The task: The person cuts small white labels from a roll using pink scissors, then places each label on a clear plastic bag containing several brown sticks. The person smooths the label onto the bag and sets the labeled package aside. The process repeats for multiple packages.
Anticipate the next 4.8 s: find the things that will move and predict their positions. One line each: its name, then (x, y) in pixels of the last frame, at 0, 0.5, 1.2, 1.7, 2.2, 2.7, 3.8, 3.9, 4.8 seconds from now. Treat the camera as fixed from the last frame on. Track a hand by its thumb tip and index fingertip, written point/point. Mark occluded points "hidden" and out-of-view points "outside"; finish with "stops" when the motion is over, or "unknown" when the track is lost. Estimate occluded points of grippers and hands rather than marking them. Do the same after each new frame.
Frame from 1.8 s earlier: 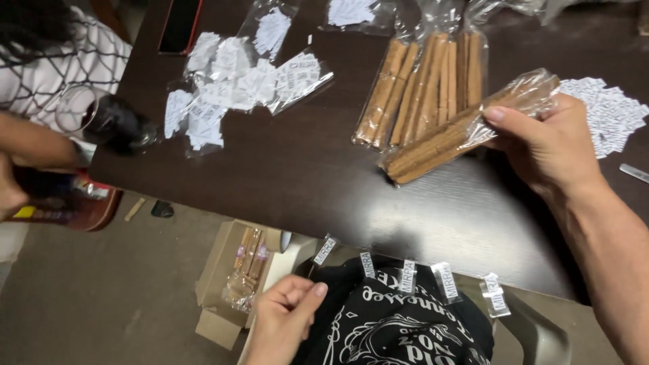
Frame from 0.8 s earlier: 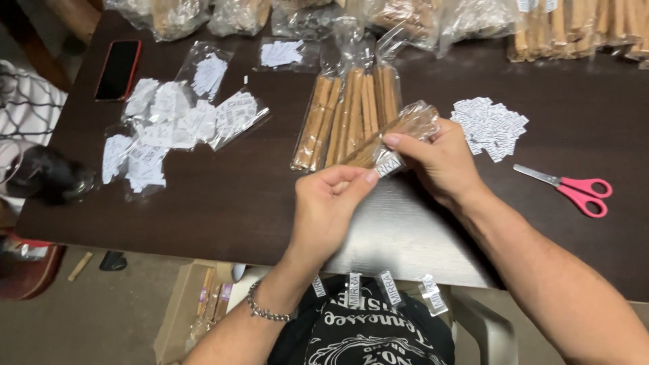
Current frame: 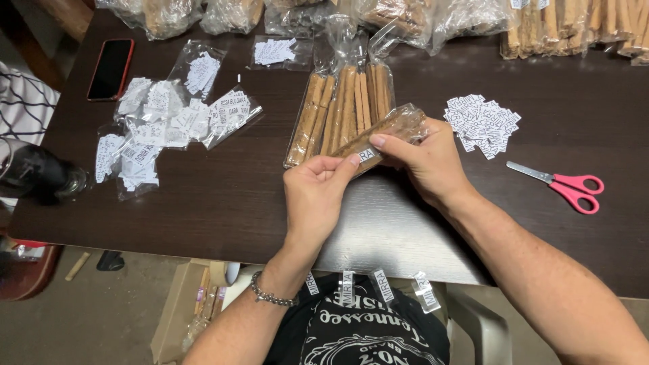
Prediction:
clear bag of brown sticks: (371, 145) (368, 151) (373, 157) (377, 151) (374, 152) (370, 146) (363, 147) (364, 147) (379, 171)
left hand: (361, 156)/(357, 164) (339, 157)/(318, 168) (375, 171)/(369, 178) (377, 183)/(368, 179) (373, 182)/(366, 183) (377, 172)/(369, 172) (377, 173)/(364, 180) (378, 173)/(365, 181) (387, 185)/(395, 146)
right hand: (369, 138)/(378, 136) (375, 133)/(384, 133) (368, 155)/(382, 103) (373, 143)/(387, 108) (365, 156)/(388, 99) (362, 155)/(385, 98) (373, 137)/(390, 87) (383, 133)/(398, 87) (408, 152)/(392, 86)

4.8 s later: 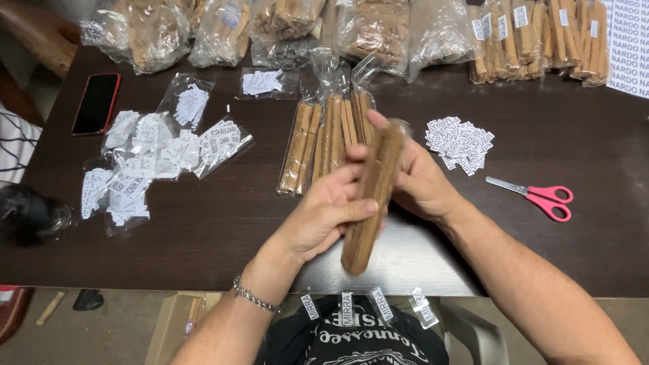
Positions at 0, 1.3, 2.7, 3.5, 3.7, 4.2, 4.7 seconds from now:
clear bag of brown sticks: (374, 197) (446, 126) (598, 137) (596, 130) stops
left hand: (380, 208)/(384, 170) (314, 221)/(302, 187) (260, 239)/(253, 222) (309, 89)/(297, 79) (316, 93)/(297, 75) (316, 80)/(306, 50) (302, 41)/(302, 47)
right hand: (398, 176)/(377, 114) (441, 162)/(457, 114) (604, 173)/(608, 163) (414, 231)/(411, 203) (413, 249)/(406, 226) (417, 242)/(409, 220) (424, 234)/(415, 214)

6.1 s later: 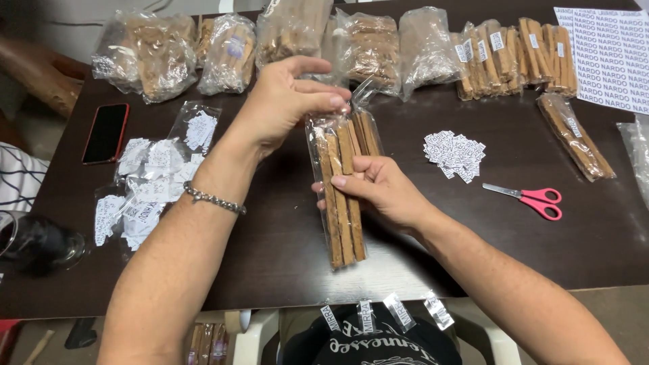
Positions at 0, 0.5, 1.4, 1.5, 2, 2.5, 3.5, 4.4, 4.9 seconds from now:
clear bag of brown sticks: (340, 193) (352, 195) (349, 197) (349, 197) (353, 180) (359, 176) (365, 184) (355, 200) (360, 198)
white MIRRA label with tape: (331, 317) (331, 317) (331, 317) (331, 317) (331, 317) (331, 317) (329, 320) (368, 219) (366, 214)
left hand: (342, 104)/(334, 71) (353, 110)/(356, 94) (360, 208)/(365, 185) (365, 214)/(362, 195) (340, 182)/(309, 160) (362, 188)/(337, 148) (328, 331)/(335, 332) (361, 204)/(346, 224) (356, 198)/(344, 218)
right hand: (335, 182)/(322, 178) (345, 178)/(332, 175) (374, 153)/(349, 154) (355, 166)/(341, 167) (357, 148)/(345, 150) (347, 164)/(353, 153) (363, 175)/(356, 165) (351, 191)/(362, 189) (349, 190)/(355, 187)

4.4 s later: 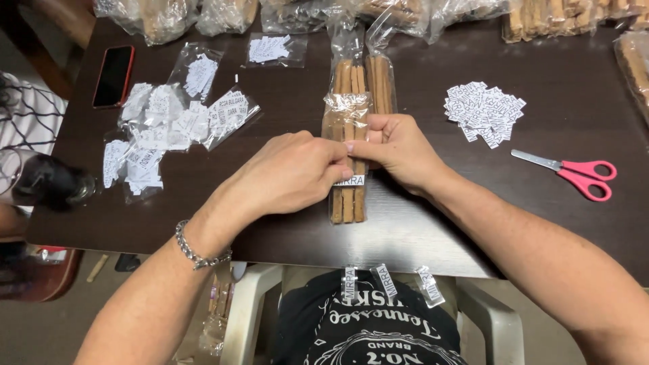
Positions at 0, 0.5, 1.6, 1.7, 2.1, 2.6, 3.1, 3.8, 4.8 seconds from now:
clear bag of brown sticks: (348, 158) (349, 156) (353, 154) (352, 154) (344, 138) (341, 139) (339, 130) (344, 133) (421, 80)
white MIRRA label with tape: (349, 180) (350, 174) (349, 168) (349, 169) (345, 156) (340, 158) (341, 150) (343, 154) (409, 100)
left hand: (345, 162)/(324, 184) (342, 155)/(324, 177) (310, 137)/(305, 157) (338, 169)/(329, 173) (348, 154)/(343, 158) (337, 148)/(337, 161) (340, 170)/(333, 146) (341, 173)/(321, 146) (348, 210)/(318, 158)
right hand: (347, 147)/(359, 147) (340, 146)/(348, 143) (331, 139)/(358, 144) (331, 137)/(357, 143) (334, 156)/(342, 127) (347, 156)/(357, 144) (336, 154)/(347, 130) (347, 158)/(347, 119) (418, 104)/(445, 58)

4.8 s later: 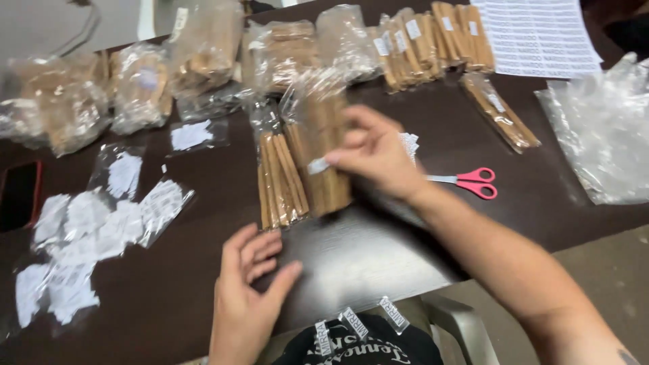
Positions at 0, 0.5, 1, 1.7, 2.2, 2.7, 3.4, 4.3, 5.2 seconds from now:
clear bag of brown sticks: (323, 147) (489, 123) (471, 109) (464, 127) stops
white MIRRA label with tape: (318, 165) (488, 130) (482, 129) (471, 127) stops
clear bag of brown sticks: (272, 182) (272, 182) (272, 182) (258, 170) (232, 194) (230, 189) (245, 191) (262, 207) (277, 213)
left hand: (297, 269)/(257, 228) (295, 293)/(272, 266) (295, 298)/(289, 282) (264, 187)/(245, 155) (239, 198)/(233, 168) (227, 191)/(223, 168) (243, 188)/(242, 175) (227, 169)/(240, 160) (282, 221)/(264, 180)
right hand: (330, 161)/(340, 121) (491, 126)/(494, 121) (465, 135)/(472, 123) (314, 195)/(304, 179) (287, 197)/(277, 164) (269, 248)/(255, 224) (268, 237)/(252, 207) (274, 233)/(254, 215) (281, 205)/(268, 214)

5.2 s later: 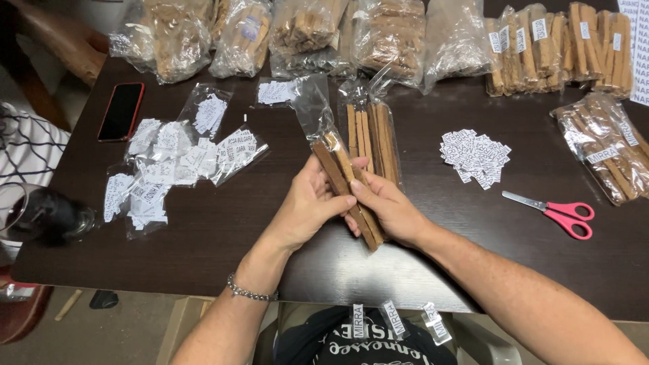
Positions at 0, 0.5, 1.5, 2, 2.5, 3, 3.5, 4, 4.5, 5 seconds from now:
clear bag of brown sticks: (347, 191) (339, 195) (338, 197) (338, 192) (340, 178) (342, 187) (359, 188) (361, 183) (362, 187) (361, 176)
left hand: (355, 199)/(346, 155) (346, 177)/(349, 159) (335, 162)/(338, 151) (327, 145)/(333, 140) (345, 123)/(352, 112) (346, 126)/(370, 122) (349, 154)/(349, 146) (345, 166)/(324, 128) (371, 173)/(348, 128) (361, 171)/(342, 135)
right hand: (354, 184)/(336, 189) (338, 205)/(323, 188) (339, 209)/(322, 193) (337, 207)/(322, 185) (338, 216)/(344, 205) (352, 201)/(342, 183) (373, 145)/(352, 144) (384, 152)/(375, 168) (396, 158)/(374, 120) (366, 201)/(374, 204)

